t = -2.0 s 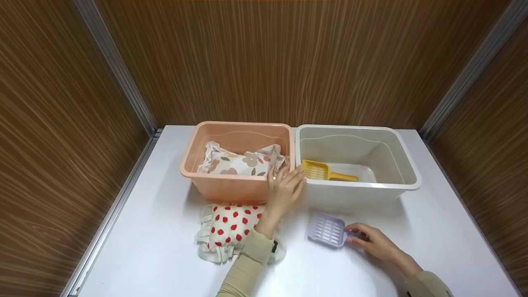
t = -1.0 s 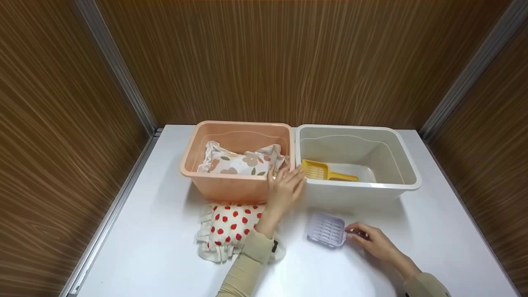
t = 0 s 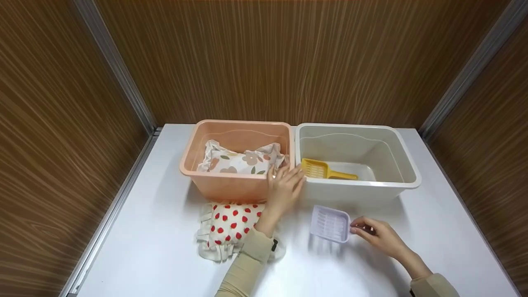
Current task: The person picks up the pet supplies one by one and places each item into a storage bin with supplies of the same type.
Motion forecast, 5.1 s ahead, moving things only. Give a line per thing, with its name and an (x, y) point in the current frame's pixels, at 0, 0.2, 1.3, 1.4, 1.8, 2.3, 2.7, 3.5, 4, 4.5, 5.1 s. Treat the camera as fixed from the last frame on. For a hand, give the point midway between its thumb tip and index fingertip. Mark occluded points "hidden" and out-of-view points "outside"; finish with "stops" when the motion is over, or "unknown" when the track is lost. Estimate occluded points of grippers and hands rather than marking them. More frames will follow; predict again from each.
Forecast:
lavender litter scoop: (337, 225) (339, 224) (349, 210) (349, 209) (353, 204) (357, 194) (356, 183) (351, 166) (349, 151) (346, 140) (345, 130)
right hand: (356, 227) (359, 226) (371, 213) (371, 213) (377, 207) (380, 197) (381, 187) (373, 167) (371, 152) (370, 141) (366, 132)

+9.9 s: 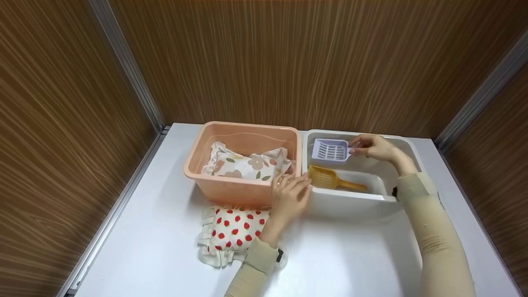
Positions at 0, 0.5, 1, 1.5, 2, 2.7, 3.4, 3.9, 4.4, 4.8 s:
lavender litter scoop: (337, 151) (333, 156) (332, 166) (331, 170) (330, 171) (329, 170) (330, 173) stops
right hand: (354, 147) (349, 151) (347, 159) (346, 164) (344, 167) (343, 166) (344, 167) stops

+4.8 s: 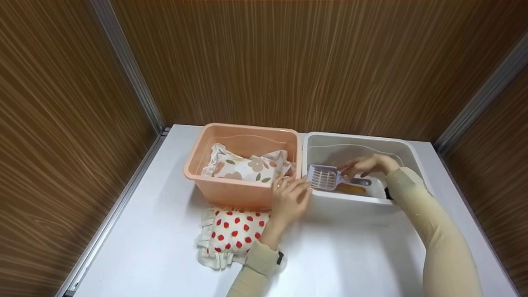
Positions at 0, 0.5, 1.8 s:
right hand: (345, 172) (343, 168) (341, 147)

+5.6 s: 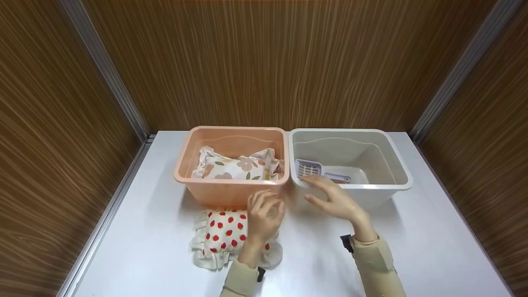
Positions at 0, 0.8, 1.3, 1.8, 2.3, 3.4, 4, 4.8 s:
left hand: (287, 200) (258, 220) (244, 224) (241, 226) (232, 226) (225, 227) stops
right hand: (307, 186) (298, 184) (291, 178) (289, 175) stops

